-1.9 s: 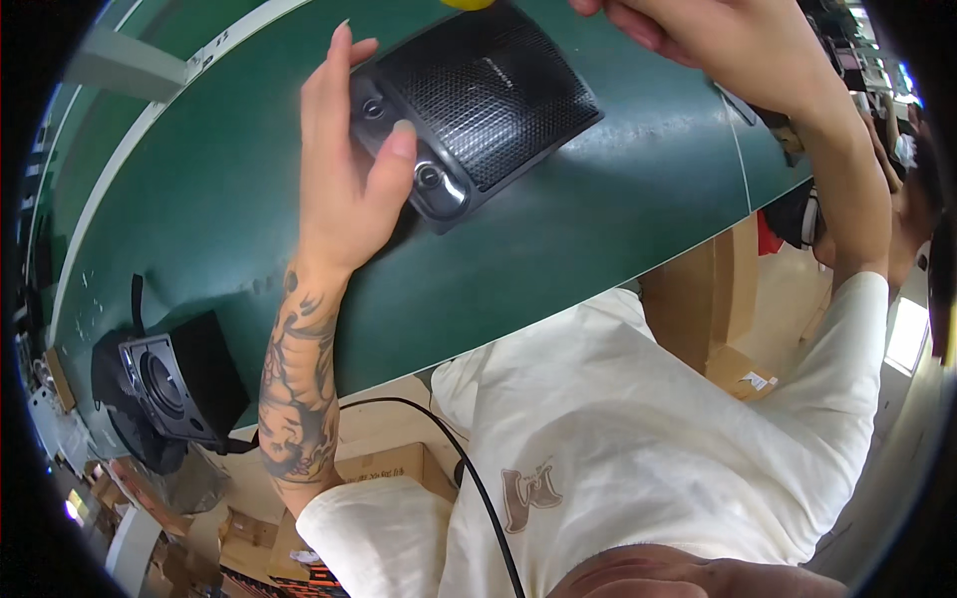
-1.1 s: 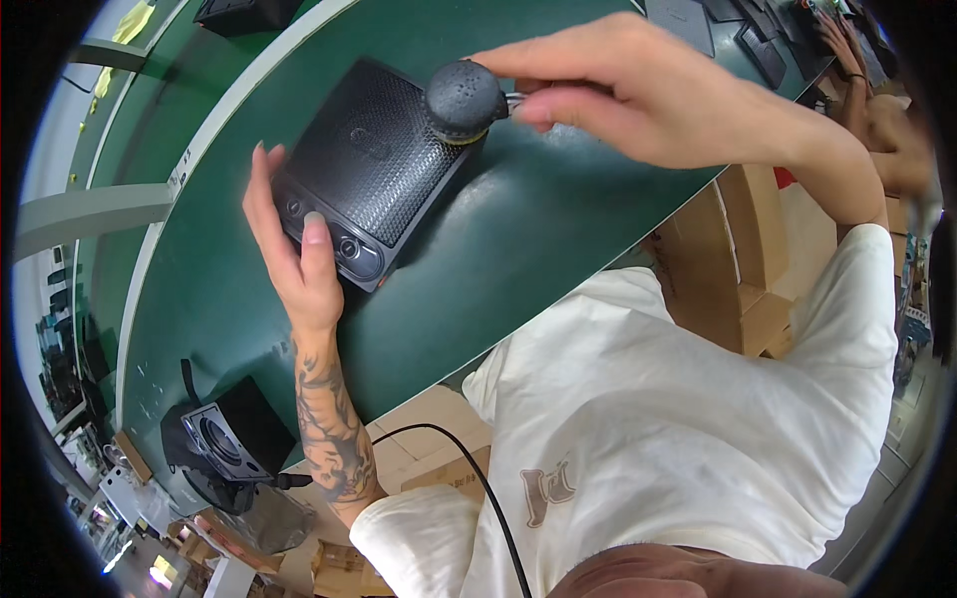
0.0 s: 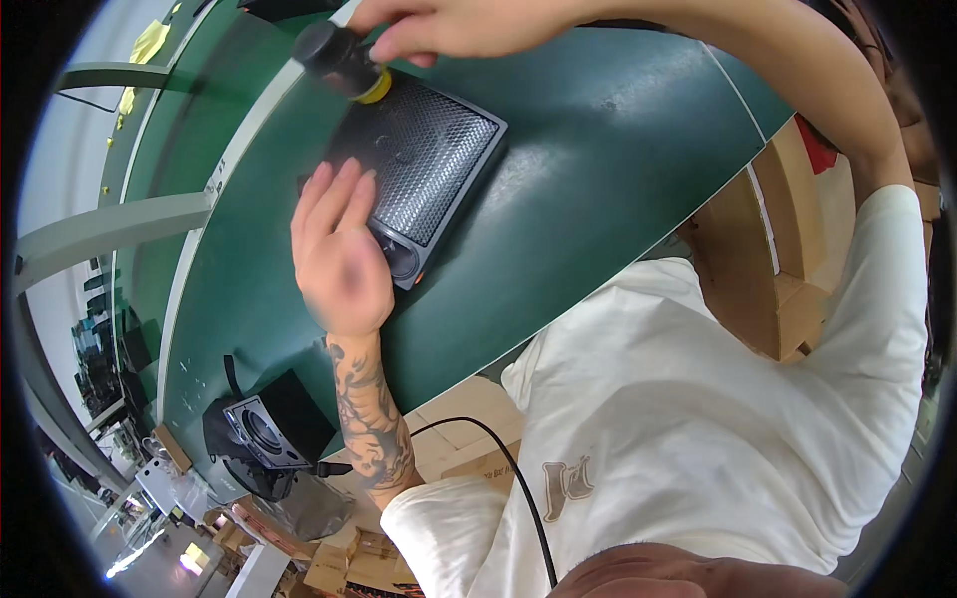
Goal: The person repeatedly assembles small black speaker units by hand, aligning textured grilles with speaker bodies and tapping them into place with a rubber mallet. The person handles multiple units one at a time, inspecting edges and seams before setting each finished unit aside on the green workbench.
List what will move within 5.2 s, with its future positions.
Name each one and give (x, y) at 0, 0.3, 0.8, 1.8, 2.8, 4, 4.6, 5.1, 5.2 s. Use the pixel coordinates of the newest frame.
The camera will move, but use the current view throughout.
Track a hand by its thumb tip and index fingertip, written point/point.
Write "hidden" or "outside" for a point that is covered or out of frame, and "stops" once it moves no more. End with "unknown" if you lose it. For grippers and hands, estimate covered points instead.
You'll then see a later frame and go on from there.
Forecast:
yellow and black rubber mallet: (363, 52) outside (639, 93) (602, 65) (618, 87) (646, 77) stops
small black speaker: (411, 176) (412, 167) (446, 141) (451, 125) (324, 271) hidden hidden outside outside
small black speaker: (278, 423) (278, 423) (278, 423) (278, 423) (278, 423) (278, 423) (288, 416) (410, 260) (469, 221)
left hand: (359, 226)/(364, 177) (371, 219)/(375, 170) (396, 244)/(356, 175) (459, 230)/(347, 132) (267, 412)/(228, 320) outside (294, 403)/(239, 374) (430, 354)/(380, 228) (481, 312)/(480, 185)
right hand: (392, 37)/(409, 44) (576, 7)/(567, 8) (643, 100)/(613, 58) (652, 85)/(619, 62) (628, 98)/(598, 68) (693, 161)/(675, 143) (695, 129)/(675, 115) (745, 65)/(729, 34) (725, 22)/outside

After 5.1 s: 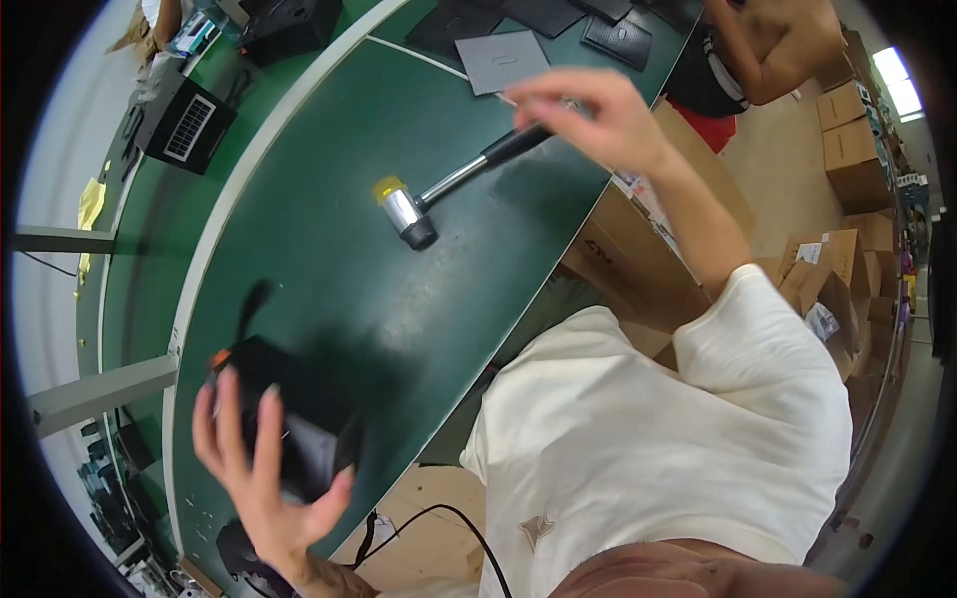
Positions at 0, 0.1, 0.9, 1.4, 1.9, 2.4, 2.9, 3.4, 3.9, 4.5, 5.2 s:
small black speaker: (292, 419) (321, 381) (372, 391) (372, 391) (372, 391) (372, 391) (344, 351) (341, 357) (338, 365) (345, 351) (333, 379)
black mesh grille: (502, 61) (502, 61) (374, 320) (298, 345) (287, 358) (373, 327) (382, 327) (392, 320) (388, 340) (381, 319) (362, 340)
left hand: (340, 473)/(270, 401) (365, 436)/(318, 355) (319, 369)/(242, 269) (242, 357)/(224, 308) (218, 393)/(217, 331) (259, 406)/(268, 380) (307, 389)/(336, 392) (287, 391)/(329, 395) (275, 359)/(312, 411) (385, 427)/(373, 430) (328, 411)/(364, 424)
right hand: (522, 122)/(496, 99) (506, 79)/(483, 35) (354, 260)/(347, 302) (353, 378)/(248, 349) (327, 392)/(235, 383) (401, 379)/(317, 372) (412, 387)/(326, 375) (410, 392)/(326, 372) (401, 405)/(322, 382) (388, 416)/(314, 395) (370, 422)/(293, 400)

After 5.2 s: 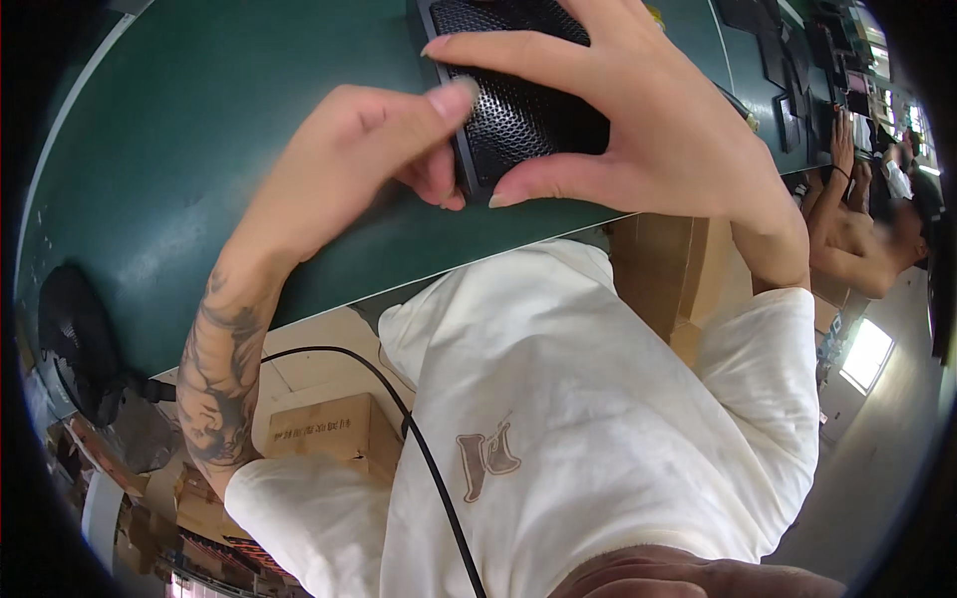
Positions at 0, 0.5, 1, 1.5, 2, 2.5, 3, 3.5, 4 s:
small black speaker: (516, 87) (531, 82) (564, 55) outside outside outside (675, 19) (652, 11) (648, 23)
black mesh grille: (523, 93) (526, 97) (531, 71) (563, 62) (565, 66) (577, 67) (560, 69) (563, 48) (555, 59)
left hand: (486, 111)/(451, 179) (500, 103)/(454, 178) (507, 135)/(499, 227) (492, 166)/(421, 74) (517, 83)/outside (541, 53)/outside (522, 37)/outside (500, 12)/outside (482, 31)/outside
right hand: (513, 180)/(452, 48) (517, 178)/(441, 14) (577, 126)/(605, 24) (584, 86)/outside (591, 68)/outside (577, 94)/outside (575, 123)/(614, 17) (598, 59)/outside (584, 104)/outside

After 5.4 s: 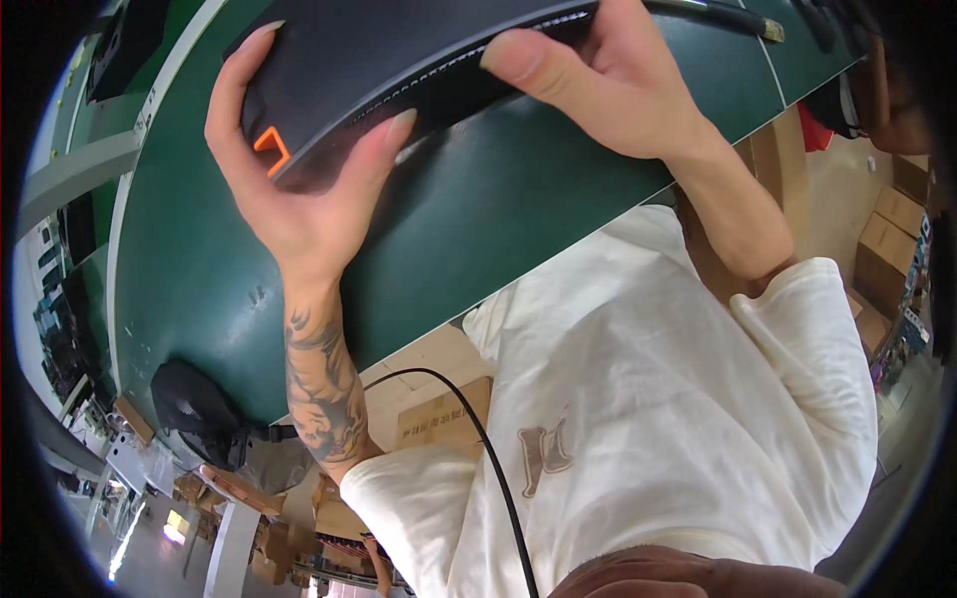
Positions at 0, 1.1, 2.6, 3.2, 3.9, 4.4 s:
yellow and black rubber mallet: (695, 7) hidden (433, 54) (444, 25) outside outside
small black speaker: (404, 72) (346, 60) (355, 64) (356, 56) stops
black mesh grille: (449, 87) (360, 40) (371, 27) (368, 29) (377, 28) (381, 30)
left hand: (408, 116)/(252, 36) (262, 59)/(252, 53) (259, 48)/(254, 40) stops
right hand: (485, 78)/outside outside (530, 46)/(431, 25) (536, 23)/outside outside outside

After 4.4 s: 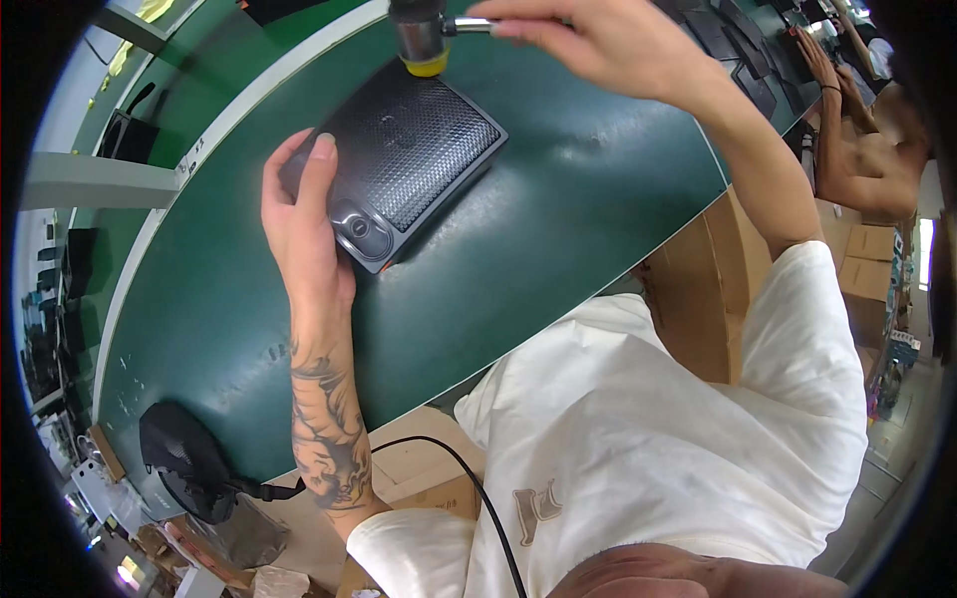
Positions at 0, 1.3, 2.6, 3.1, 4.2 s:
yellow and black rubber mallet: (467, 25) (401, 34) (523, 62) (531, 55) (558, 59)
small black speaker: (396, 164) (399, 160) (351, 182) outside outside
left hand: (325, 140)/(314, 134) (399, 203)/(289, 156) (268, 324)/(224, 241) (304, 45)/outside (225, 127)/(195, 60)
right hand: (514, 17)/(487, 3) (465, 40)/(446, 24) (526, 76)/(510, 56) (535, 75)/(520, 53) (519, 83)/(519, 63)

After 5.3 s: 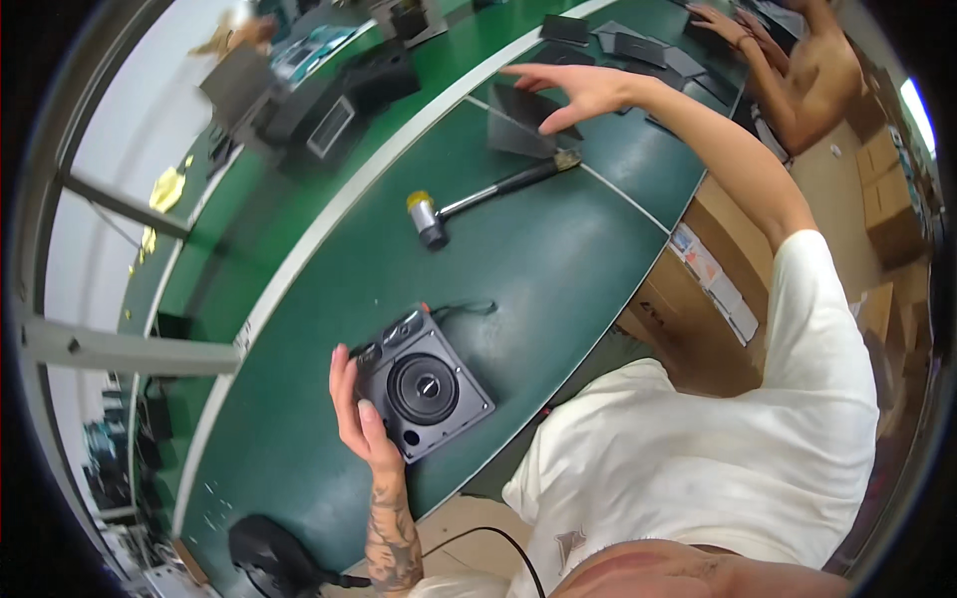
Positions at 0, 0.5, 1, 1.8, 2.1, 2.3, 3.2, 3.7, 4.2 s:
small black speaker: (422, 386) (418, 388) (379, 444) (379, 444) (402, 394) (414, 381) (423, 375) stops
black mesh grille: (526, 120) (464, 332) (395, 405) (380, 388) (430, 378) (438, 377) stops
left hand: (368, 398)/(357, 354) (341, 389)/(329, 344) (340, 429)/(304, 370) (334, 389)/(314, 344) (344, 390)/(341, 345) (353, 381)/(361, 333) (358, 377)/(362, 330) (361, 378)/(358, 330) (374, 374)/(362, 333)
right hand: (550, 128)/(512, 68) (516, 340)/(409, 310) (463, 406)/(352, 398) (439, 399)/(348, 379) (481, 405)/(396, 374) (486, 400)/(406, 375) (497, 398)/(421, 381) (496, 394)/(420, 379) (500, 406)/(426, 383)

